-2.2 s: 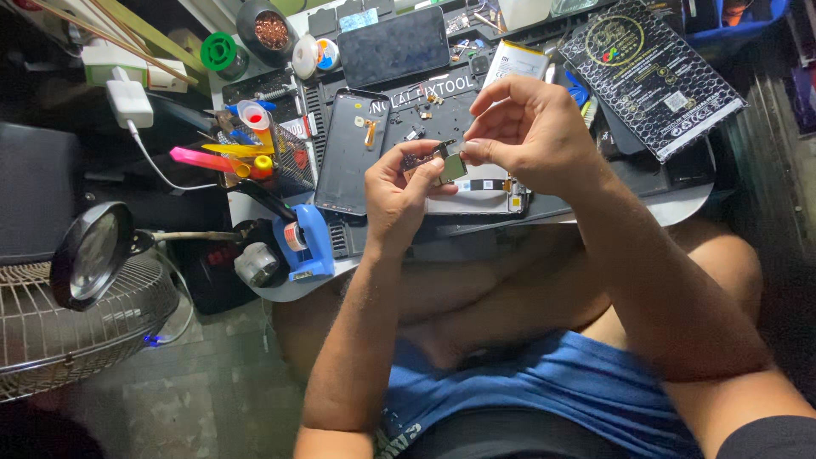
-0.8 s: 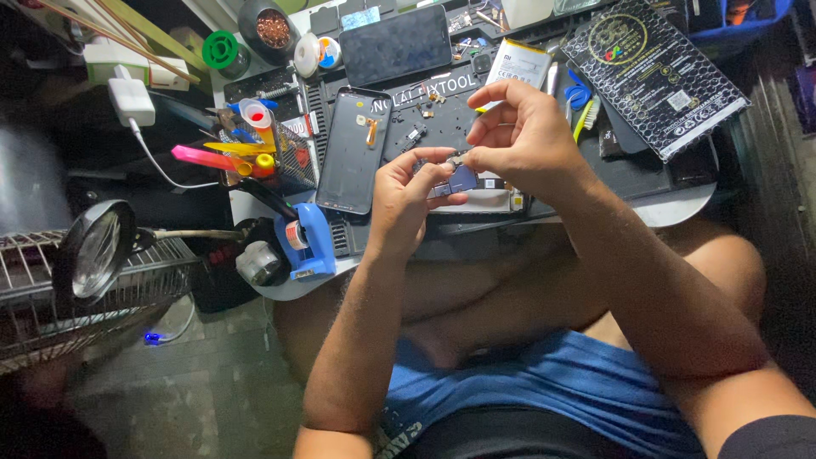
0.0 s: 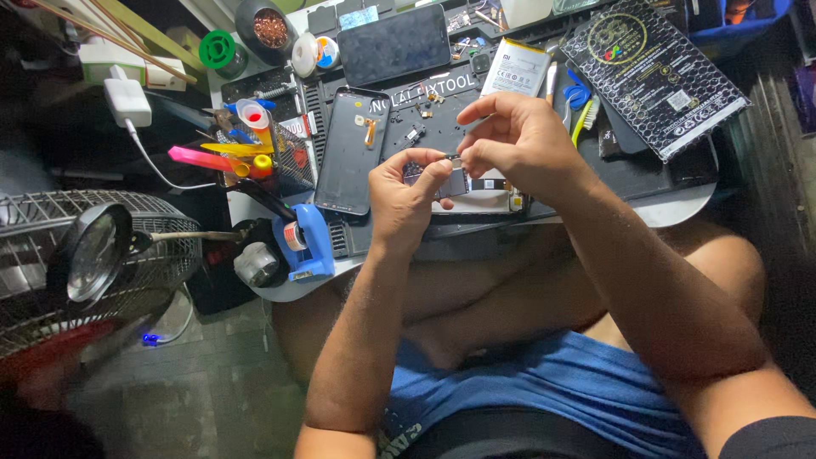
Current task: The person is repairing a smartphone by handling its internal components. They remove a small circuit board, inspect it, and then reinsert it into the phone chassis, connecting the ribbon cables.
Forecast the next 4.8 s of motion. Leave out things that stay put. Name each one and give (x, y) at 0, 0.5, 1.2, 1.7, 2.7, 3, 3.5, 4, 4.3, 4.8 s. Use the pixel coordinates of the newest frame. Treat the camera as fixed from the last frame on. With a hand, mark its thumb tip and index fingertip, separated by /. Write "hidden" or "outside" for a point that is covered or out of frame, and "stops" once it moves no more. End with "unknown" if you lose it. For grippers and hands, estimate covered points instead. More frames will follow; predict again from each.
small phone circuit board: (441, 177) (397, 145) (394, 154) (387, 154) (427, 165) (431, 168) (431, 166) (426, 168) (423, 172) (429, 176)
left hand: (450, 160)/(443, 160) (404, 151)/(395, 135) (407, 168)/(394, 150) (396, 164)/(371, 140) (418, 157)/(401, 140) (428, 159)/(409, 138) (439, 163)/(411, 139) (434, 168)/(408, 142) (430, 167)/(404, 142) (418, 171)/(407, 143)
right hand: (466, 155)/(459, 123) (478, 120)/(476, 111) (437, 106)/(426, 98) (413, 108)/(417, 95) (451, 157)/(446, 140) (454, 164)/(446, 145) (451, 164)/(450, 148) (465, 150)/(456, 137) (449, 162)/(443, 148) (440, 166)/(443, 150)

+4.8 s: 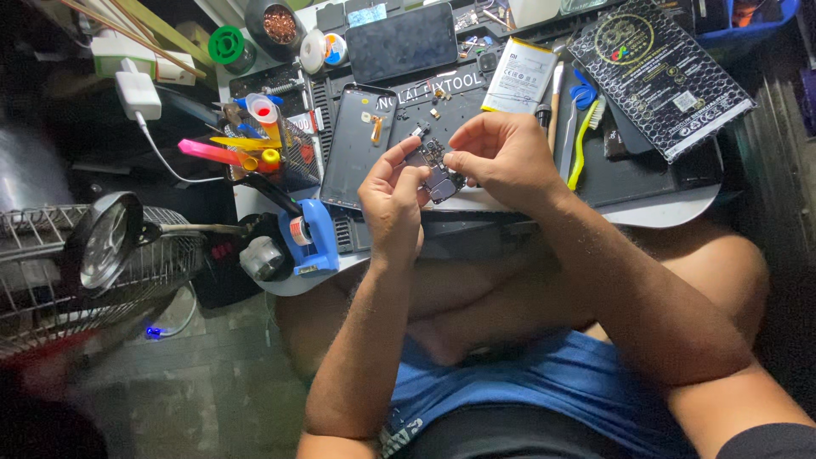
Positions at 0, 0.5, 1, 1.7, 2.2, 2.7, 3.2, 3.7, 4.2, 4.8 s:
small phone circuit board: (435, 172) (436, 172) (435, 170) (428, 169) (425, 173) (430, 172) (430, 172) (430, 170) (413, 166) (424, 168)
left hand: (424, 167)/(413, 140) (426, 172)/(416, 142) (441, 166)/(418, 138) (432, 166)/(410, 135) (431, 167)/(409, 140) (424, 169)/(411, 142) (428, 169)/(413, 141) (435, 167)/(414, 137) (410, 160)/(396, 134) (424, 166)/(403, 138)
right hand: (446, 162)/(450, 147) (454, 157)/(455, 142) (447, 164)/(451, 147) (457, 134)/(449, 125) (436, 163)/(434, 148) (437, 165)/(439, 144) (436, 165)/(440, 147) (446, 150)/(445, 141) (432, 109)/(421, 102) (446, 152)/(443, 140)

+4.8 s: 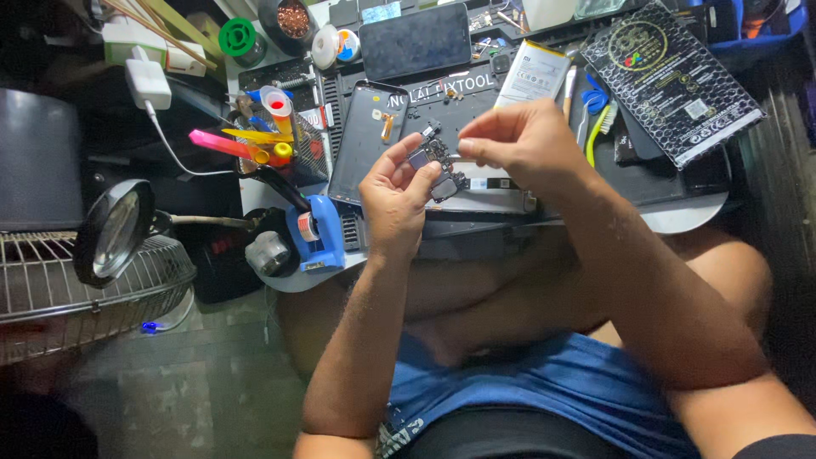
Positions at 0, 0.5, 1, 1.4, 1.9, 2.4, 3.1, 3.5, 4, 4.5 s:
small phone circuit board: (437, 167) (453, 176) (454, 176) (457, 178) (460, 180) (462, 185) (461, 181) stops
left hand: (437, 165)/(417, 136) (454, 169)/(440, 139) (454, 166)/(440, 134) (451, 169)/(451, 144) (455, 182)/(458, 146) (468, 190)/(471, 150) (466, 187)/(462, 150) (465, 188)/(462, 146) stops
right hand: (461, 151)/(458, 138) (474, 160)/(469, 151) (477, 174)/(467, 155) (478, 174)/(474, 164) (479, 186)/(473, 174) (484, 192)/(471, 179) (487, 180)/(474, 165) (485, 182)/(473, 166) (471, 180)/(471, 168) (472, 181)/(472, 167)

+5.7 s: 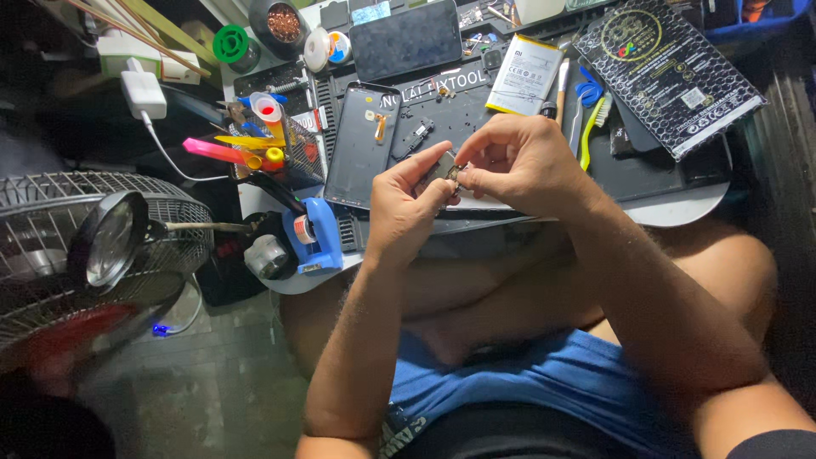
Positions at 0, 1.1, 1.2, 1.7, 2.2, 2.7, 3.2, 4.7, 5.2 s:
small phone circuit board: (444, 175) (449, 178) (450, 178) (445, 172) (446, 175) (446, 174) (443, 174) (418, 145) (439, 151)
tiny camera module with flex connector: hidden hidden hidden hidden hidden hidden hidden (476, 102) (463, 135)
left hand: (450, 182)/(446, 142) (447, 179)/(444, 142) (453, 181)/(444, 142) (447, 178)/(436, 141) (444, 178)/(432, 138) (449, 177)/(434, 140) (454, 176)/(432, 141) (415, 168)/(389, 153) (448, 170)/(406, 151)
right hand: (462, 177)/(458, 162) (461, 185)/(455, 159) (460, 187)/(454, 161) (458, 179)/(453, 158) (461, 177)/(460, 157) (461, 176)/(459, 156) (455, 179)/(454, 158) (474, 102)/(472, 98) (464, 140)/(461, 128)

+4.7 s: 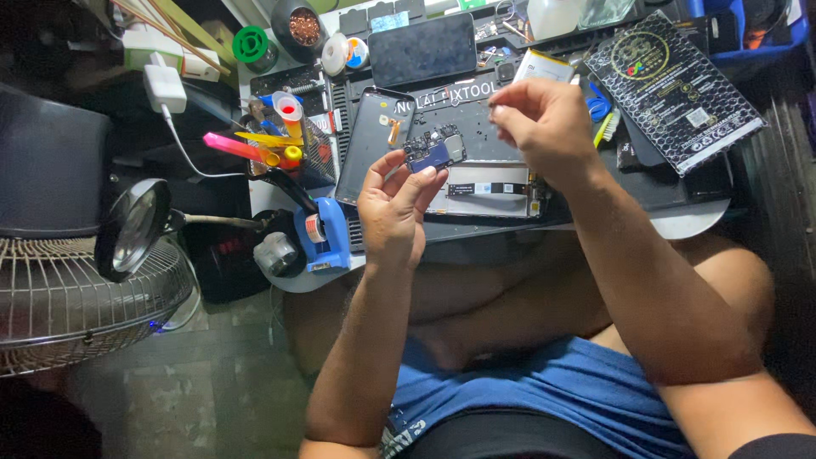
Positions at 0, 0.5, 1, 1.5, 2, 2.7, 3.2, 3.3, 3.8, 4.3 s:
small phone circuit board: (433, 149) (454, 156) (449, 157) (463, 169) (459, 163) (462, 162) (464, 161) (466, 162) (468, 161) (469, 155)
tiny camera module with flex connector: (492, 111) (478, 141) (471, 149) (476, 148) (475, 155) (464, 172) (464, 180) (464, 180) (466, 182) hidden
left hand: (430, 172)/(403, 156) (462, 175)/(421, 155) (448, 176)/(409, 151) (450, 175)/(448, 151) (444, 170)/(444, 147) (440, 177)/(445, 145) (449, 202)/(450, 147) (449, 202)/(449, 148) (460, 191)/(449, 147) (464, 184)/(452, 142)
right hand: (490, 110)/(488, 107) (480, 146)/(477, 135) (474, 153)/(472, 144) (483, 152)/(480, 143) (479, 160)/(476, 144) (470, 170)/(471, 166) (472, 179)/(472, 178) (472, 176)/(472, 177) (473, 176)/(473, 177) (463, 179)/(473, 176)

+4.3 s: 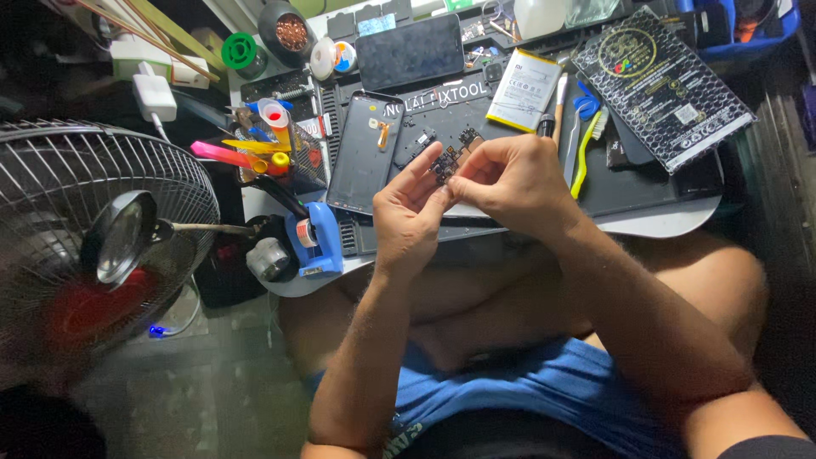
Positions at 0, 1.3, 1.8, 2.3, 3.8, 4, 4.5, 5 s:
small phone circuit board: (455, 158) (471, 150) (469, 151) (470, 149) (450, 162) stops
left hand: (451, 186)/(438, 145) (435, 185)/(440, 161) (443, 186)/(443, 165) (445, 180)/(445, 167) (437, 176)/(438, 170) (433, 177)/(434, 168) (434, 171)/(437, 165) (431, 169)/(435, 164)
right hand: (449, 182)/(459, 179) (456, 172)/(463, 155) (454, 173)/(461, 154) (450, 174)/(460, 154) (462, 165)/(455, 153) (460, 170)/(453, 159) (454, 171)/(449, 158) (451, 175)/(446, 164)

